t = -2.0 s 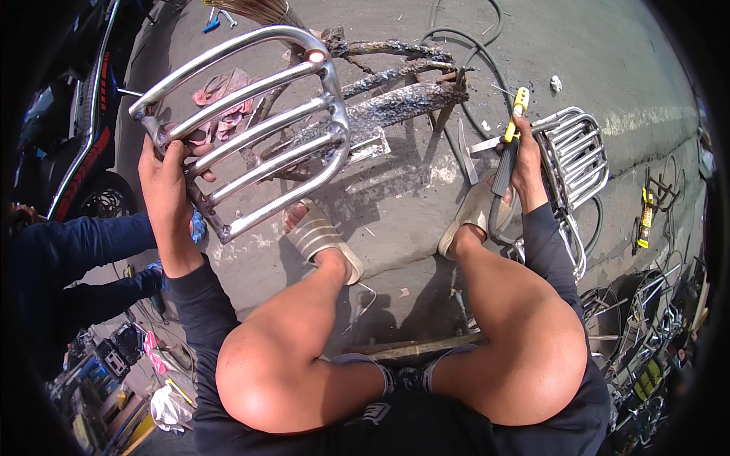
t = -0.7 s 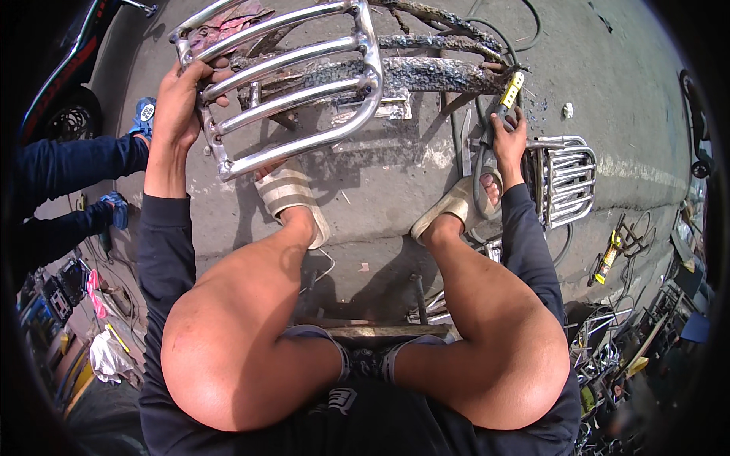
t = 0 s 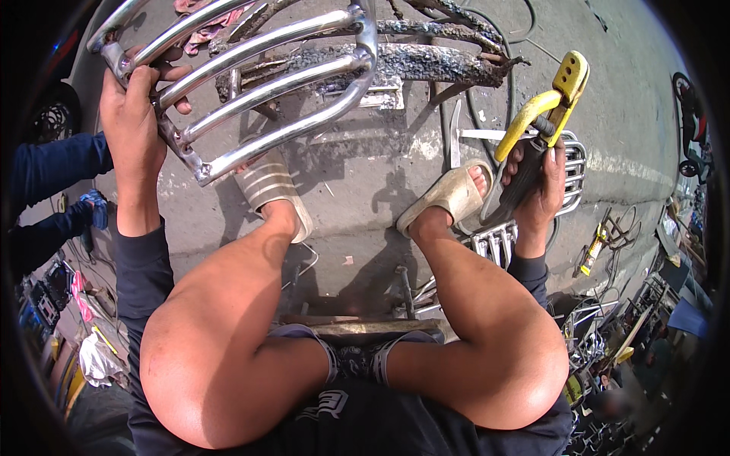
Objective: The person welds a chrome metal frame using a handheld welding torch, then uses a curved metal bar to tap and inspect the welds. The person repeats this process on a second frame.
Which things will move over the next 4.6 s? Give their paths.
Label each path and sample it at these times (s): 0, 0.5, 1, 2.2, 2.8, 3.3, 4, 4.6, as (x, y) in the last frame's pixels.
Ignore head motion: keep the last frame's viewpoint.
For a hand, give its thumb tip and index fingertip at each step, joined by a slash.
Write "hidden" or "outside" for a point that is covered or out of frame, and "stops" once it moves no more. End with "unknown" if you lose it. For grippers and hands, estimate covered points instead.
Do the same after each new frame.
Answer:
chrome tube frame: (240, 66) (241, 69) (241, 68) (243, 67) (247, 64) (161, 73) (199, 132) (190, 122)
yellow welding electrode holder: (549, 120) (450, 114) (436, 112) (494, 108) (525, 116) (490, 100) (490, 110) (508, 97)
left hand: (148, 66)/(153, 47) (149, 68)/(157, 48) (150, 65)/(157, 47) (152, 68)/(160, 49) (161, 70)/(170, 54) (88, 113)/(93, 93) (200, 164)/(206, 164) (216, 149)/(201, 148)
right hand: (551, 154)/(542, 129) (416, 196)/(454, 115) (405, 186)/(441, 109) (449, 159)/(480, 109) (501, 139)/(530, 122) (477, 116)/(509, 97) (478, 121)/(510, 108) (487, 113)/(510, 100)

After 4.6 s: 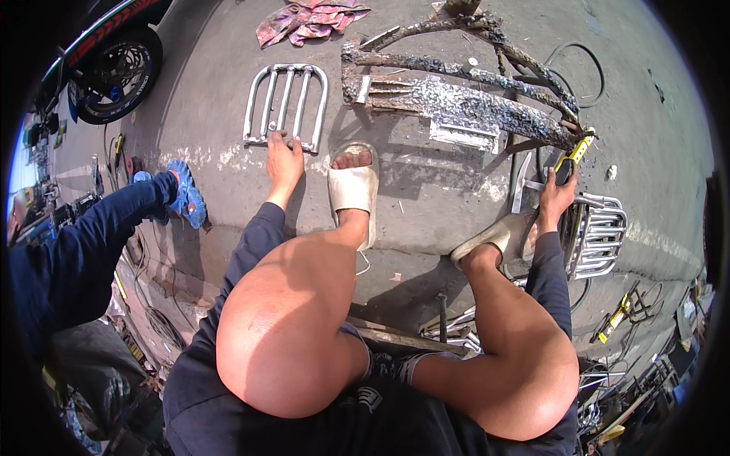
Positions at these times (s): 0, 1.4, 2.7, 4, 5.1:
chrome tube frame: (594, 236) (594, 236) (606, 238) (618, 257) (502, 98)
yellow welding electrode holder: (571, 158) (545, 162) stops
curved metal chipping hammer: (527, 186) (527, 186) (553, 207) (593, 263) (636, 167)
left hand: (301, 140)/(286, 135) (300, 127)/(288, 124) (378, 193)/(381, 181) (444, 455)/(513, 425) (446, 144)/(476, 57)
right hand: (551, 169)/(572, 161) (515, 223)/(529, 211) (580, 258)/(590, 249) (605, 259)/(611, 258) (607, 195)/(641, 167)

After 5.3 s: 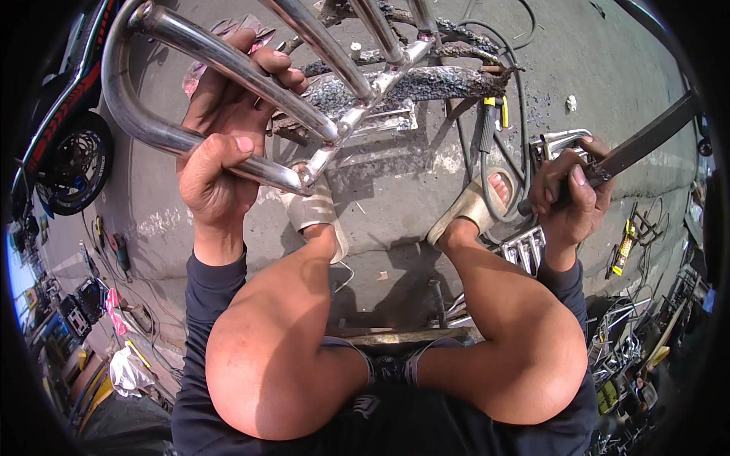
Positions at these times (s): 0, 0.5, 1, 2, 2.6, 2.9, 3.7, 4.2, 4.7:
chrome tube frame: (274, 74) (275, 80) (266, 97) (291, 127) (314, 111) (306, 112) (294, 145) (266, 169) (267, 119)
curved metal chipping hammer: (644, 139) (449, 119) (449, 143) (492, 143) (453, 167) (525, 162) (511, 137) (524, 158) (453, 196)
left hand: (241, 148)/(256, 36) (277, 111)/(270, 43) (252, 121)/(229, 62) (256, 70)/(279, 17) (213, 32)/(273, 1) (174, 35)/outside (119, 102)/(218, 26) (201, 286)/(292, 110) (165, 201)/(225, 91)
right hand: (578, 165)/(580, 128) (476, 181)/(473, 162) (455, 190)/(466, 169) (477, 189)/(480, 174) (466, 185)/(467, 169) (490, 193)/(492, 176) (492, 191)/(486, 179) (492, 192)/(489, 180) (469, 199)/(473, 187)

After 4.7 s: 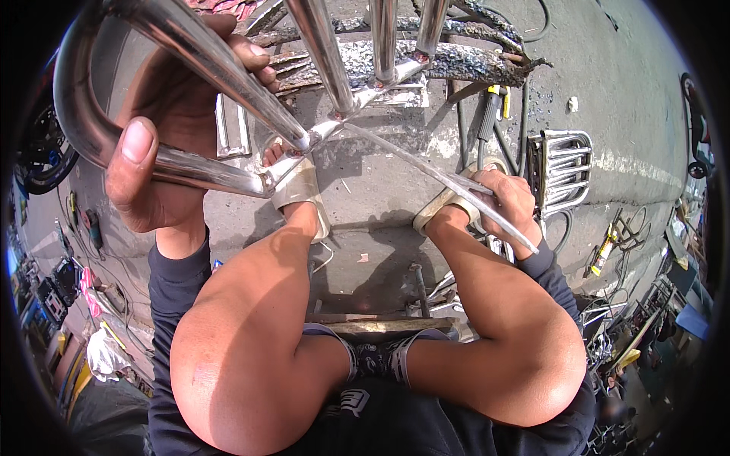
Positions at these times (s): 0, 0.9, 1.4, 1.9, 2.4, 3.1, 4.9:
chrome tube frame: (262, 74) (249, 85) (268, 69) (293, 79) (291, 79) (311, 93) (468, 92)
curved metal chipping hammer: (456, 185) (481, 223) (486, 111) (497, 110) (553, 69) (534, 85) (577, 152)
left hand: (122, 184)/(211, 38) (164, 178)/(174, 77) (159, 141)/(164, 61) (174, 95)/(203, 53) (165, 101)/(205, 45) (164, 92)/(240, 23) outside/(361, 1)
right hand: (472, 190)/(480, 178) (486, 195)/(490, 176) (488, 174)/(490, 167) (496, 163)/(501, 152) (499, 146)/(506, 134) (457, 173)/(490, 125) (584, 138)/(562, 98)

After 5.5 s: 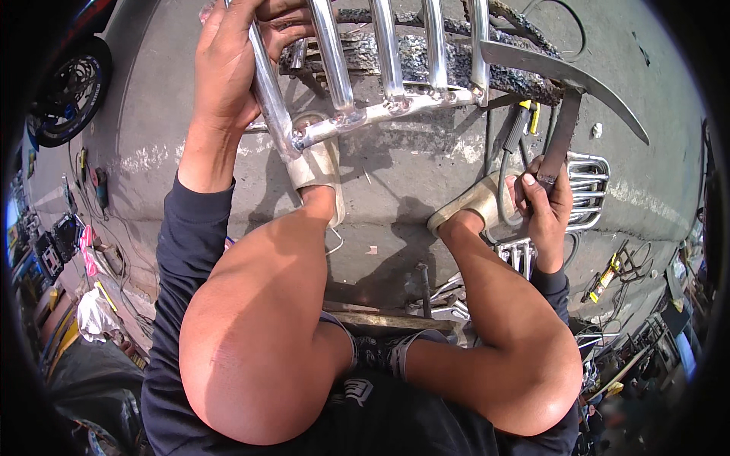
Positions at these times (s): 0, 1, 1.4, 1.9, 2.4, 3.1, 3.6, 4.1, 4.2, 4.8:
chrome tube frame: (371, 57) (381, 70) (378, 74) (380, 74) (377, 96) (378, 61) (371, 62) (375, 64) (384, 62) outside
curved metal chipping hammer: (568, 108) (492, 151) (386, 227) (389, 203) (529, 156) (577, 123) (547, 162) (571, 146) (550, 133) (493, 168)
right hand: (527, 177)/(531, 167) (505, 194)/(509, 184) (479, 199)/(497, 184) (471, 189)/(477, 181) (525, 190)/(517, 185) (535, 172)/(523, 173) (511, 190)/(517, 179) (529, 181)/(533, 176) (520, 178)/(523, 174) (470, 172)/(477, 190)

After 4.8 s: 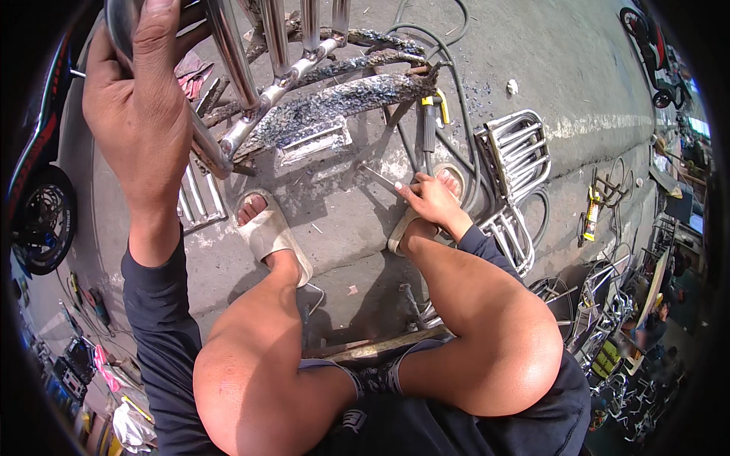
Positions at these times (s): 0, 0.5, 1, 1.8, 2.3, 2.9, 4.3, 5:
chrome tube frame: (245, 63) (263, 66) (216, 135) (250, 114) (247, 124) (246, 133) (254, 120) (248, 120)
yellow welding electrode holder: (431, 116) (437, 114) (525, 133) (437, 141) (375, 177) (378, 175) (410, 140) (414, 137)
curved metal chipping hammer: (386, 181) (359, 177) stops
left hand: (163, 6)/outside outside outside (162, 4)/outside outside outside outside (178, 11)/outside
right hand: (400, 187)/(416, 200) (430, 124)/(444, 110) (521, 181)/(506, 155) (448, 209)/(457, 137) (414, 236)/(432, 169) (420, 237)/(436, 171) (434, 186)/(451, 146) (436, 180)/(454, 142)

